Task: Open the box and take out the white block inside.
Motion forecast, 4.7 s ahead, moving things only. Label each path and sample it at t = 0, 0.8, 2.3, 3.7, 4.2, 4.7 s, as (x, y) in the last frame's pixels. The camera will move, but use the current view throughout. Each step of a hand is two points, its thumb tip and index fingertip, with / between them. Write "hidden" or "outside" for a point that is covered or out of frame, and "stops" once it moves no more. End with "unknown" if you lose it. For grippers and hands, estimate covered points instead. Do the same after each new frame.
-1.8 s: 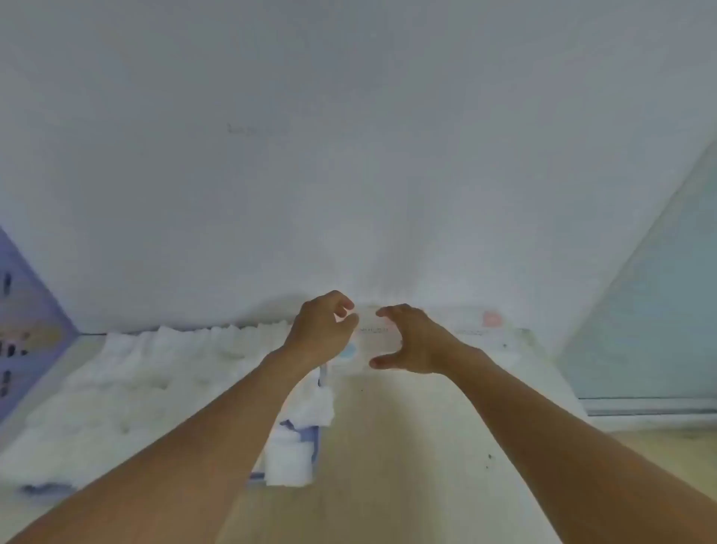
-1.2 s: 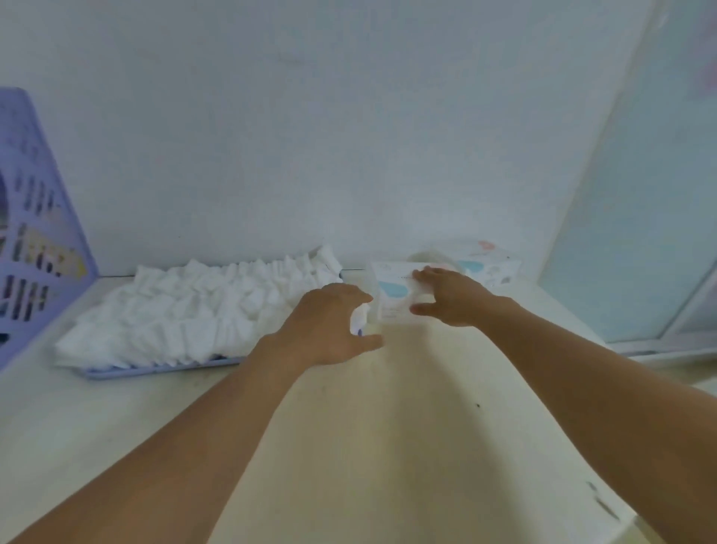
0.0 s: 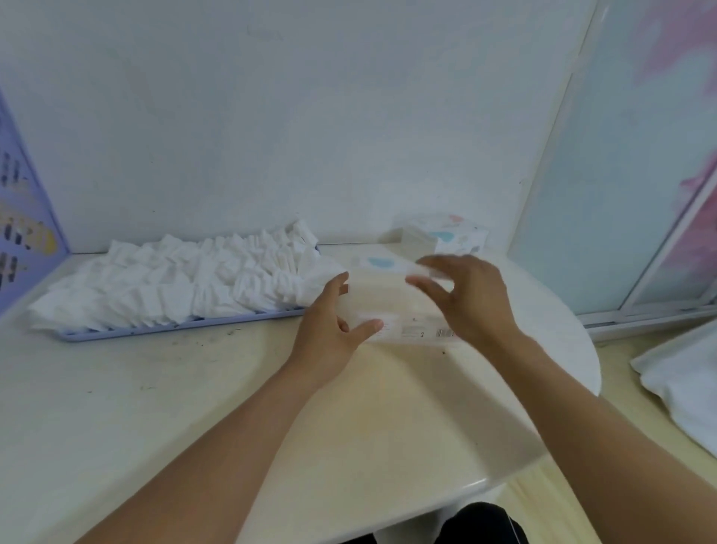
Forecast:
clear plastic box with hinged lid: (398, 308) (390, 309) (416, 298) stops
stack of white cotton pads: hidden (320, 286) (307, 290) (303, 254) (298, 265) (307, 261)
left hand: (380, 321)/(351, 274) (300, 286)/(297, 262) (290, 300)/(289, 268) (264, 267)/(264, 257) (305, 288)/(300, 266) (294, 288)/(292, 262)
right hand: (409, 273)/(419, 262) (367, 265)/(391, 297) (334, 283)/(333, 283) (315, 248)/(326, 259) (299, 255)/(300, 261) (324, 235)/(322, 244)

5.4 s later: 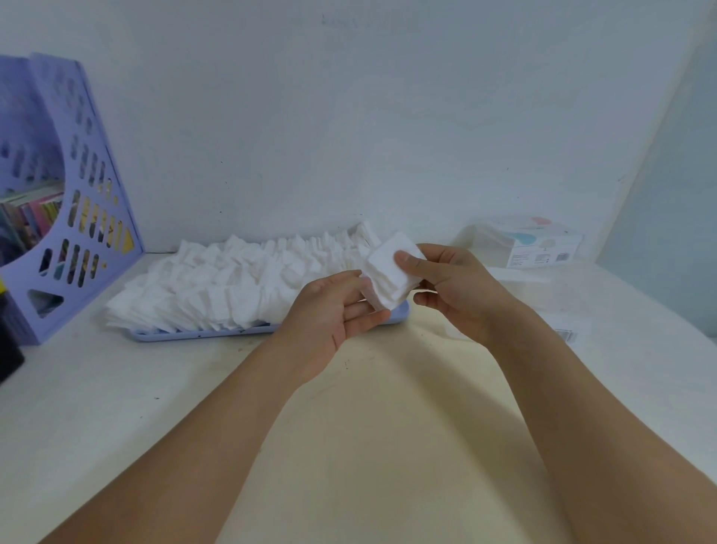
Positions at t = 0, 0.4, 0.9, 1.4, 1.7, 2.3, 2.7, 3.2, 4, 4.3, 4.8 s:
stack of white cotton pads: (391, 270) (392, 259) (387, 269) (385, 281) (385, 281) (388, 279) (388, 264) (378, 285) (371, 283) (370, 291) (423, 267)
left hand: (371, 283)/(382, 278) (364, 285)/(375, 277) (374, 288)/(385, 277) (378, 287)/(384, 281) (377, 290)/(385, 280) (375, 295)/(376, 289) (371, 291)/(367, 285) (364, 275)/(382, 275) (363, 297)/(383, 275) (370, 274)/(389, 277) (419, 268)/(405, 223)
right hand: (399, 256)/(388, 263) (417, 234)/(411, 232) (398, 259)/(387, 263) (393, 269)/(382, 251) (396, 264)/(392, 255) (402, 250)/(401, 240) (410, 238)/(414, 221) (389, 265)/(394, 247) (345, 313)/(354, 231) (340, 319)/(340, 250) (421, 260)/(415, 276)

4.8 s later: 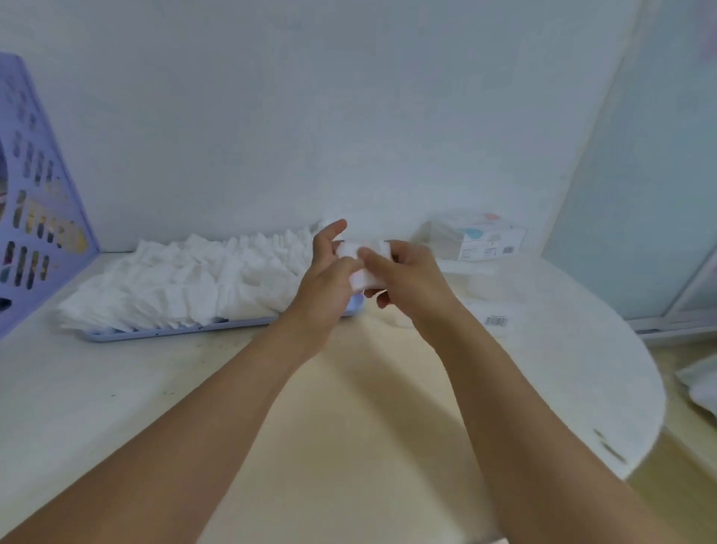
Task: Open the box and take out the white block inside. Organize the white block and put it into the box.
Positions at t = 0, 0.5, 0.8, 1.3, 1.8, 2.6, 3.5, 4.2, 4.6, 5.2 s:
clear plastic box with hinged lid: (470, 303) (453, 302) (436, 301) (430, 307) stops
stack of white cotton pads: (364, 264) (471, 277) (458, 280) (452, 283) stops
stack of white cotton pads: hidden hidden hidden hidden (276, 288) (300, 261) (318, 259) (318, 271) (315, 266) (311, 271)
left hand: (364, 264)/(352, 222) (437, 319)/(408, 327) (423, 321)/(394, 330) (385, 292)/(384, 262) (254, 308)/(254, 267) (267, 259)/(262, 259) (275, 281)/(291, 281) (288, 294)/(306, 291) (288, 284)/(303, 288) (288, 276)/(303, 283)
right hand: (366, 257)/(363, 271) (454, 285)/(477, 271) (454, 288)/(461, 246) (410, 217)/(422, 207) (253, 304)/(307, 302) (301, 243)/(306, 255) (327, 246)/(320, 243) (316, 266)/(310, 256) (316, 256)/(311, 252) (309, 267)/(312, 263)

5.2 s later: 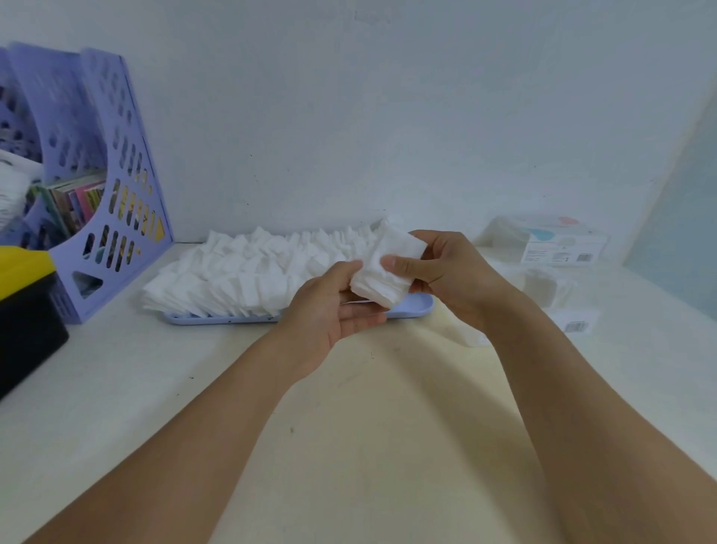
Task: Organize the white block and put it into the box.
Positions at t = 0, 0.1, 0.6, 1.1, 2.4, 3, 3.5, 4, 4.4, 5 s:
stack of white cotton pads: (388, 266) (390, 265) (388, 257) (396, 250) (390, 265) (379, 268) (374, 276) (369, 276) (363, 285) (538, 282)
left hand: (365, 269)/(378, 279) (377, 274)/(383, 283) (369, 283)/(376, 289) (367, 285)/(375, 290) (365, 285)/(373, 290) (365, 283)/(378, 285) (358, 276)/(368, 279) (368, 263)/(359, 258) (351, 269)/(353, 255) (495, 299)/(484, 273)
right hand: (387, 262)/(387, 259) (389, 260)/(385, 259) (393, 244)/(388, 237) (411, 225)/(404, 237) (400, 246)/(397, 246) (389, 250)/(382, 254) (372, 240)/(377, 227) (379, 245)/(357, 233) (348, 252)/(345, 234) (518, 265)/(546, 272)

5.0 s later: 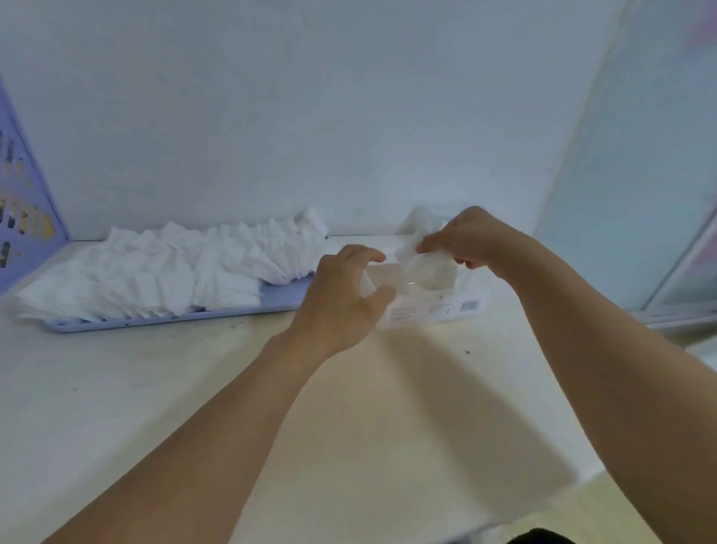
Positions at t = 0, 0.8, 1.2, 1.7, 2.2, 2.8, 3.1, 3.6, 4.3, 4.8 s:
clear plastic box with hinged lid: (426, 294) (409, 294) stops
stack of white cotton pads: hidden hidden hidden (201, 283) (200, 286) (282, 247) (324, 263) (320, 272) (326, 257) (328, 265)
left hand: (394, 285)/(387, 260) (388, 304)/(368, 309) (336, 260)/(335, 245) (178, 303)/(183, 269) (185, 302)/(188, 286) (283, 269)/(287, 254) (326, 286)/(330, 267) (323, 296)/(330, 280) (310, 289)/(314, 276) (303, 282)/(318, 270)
right hand: (419, 251)/(443, 257) (411, 279)/(426, 248) (342, 201)/(356, 191) (189, 290)/(245, 292) (197, 291)/(230, 288) (286, 250)/(279, 232) (324, 264)/(318, 239) (319, 270)/(322, 249) (337, 246)/(331, 241) (333, 261)/(326, 253)

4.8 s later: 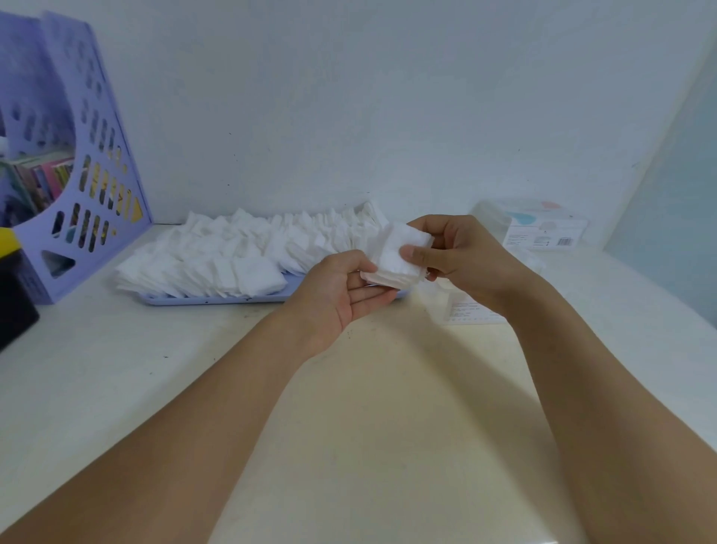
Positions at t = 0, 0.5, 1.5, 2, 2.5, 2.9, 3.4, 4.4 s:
stack of white cotton pads: (399, 256) (394, 260) (386, 251) (378, 260) (384, 252) (490, 252) (478, 270) (475, 269)
left hand: (374, 272)/(387, 261) (379, 259)/(385, 261) (366, 260)/(379, 259) (373, 261)/(392, 256) (371, 264)/(366, 236) (430, 314)/(443, 269) (424, 318)/(444, 278) (206, 270)/(224, 237)
right hand: (405, 252)/(397, 244) (401, 259)/(394, 243) (405, 235)/(407, 234) (385, 217)/(391, 203) (388, 246)/(386, 239) (477, 241)/(506, 230) (464, 269)/(489, 241) (266, 281)/(283, 275)

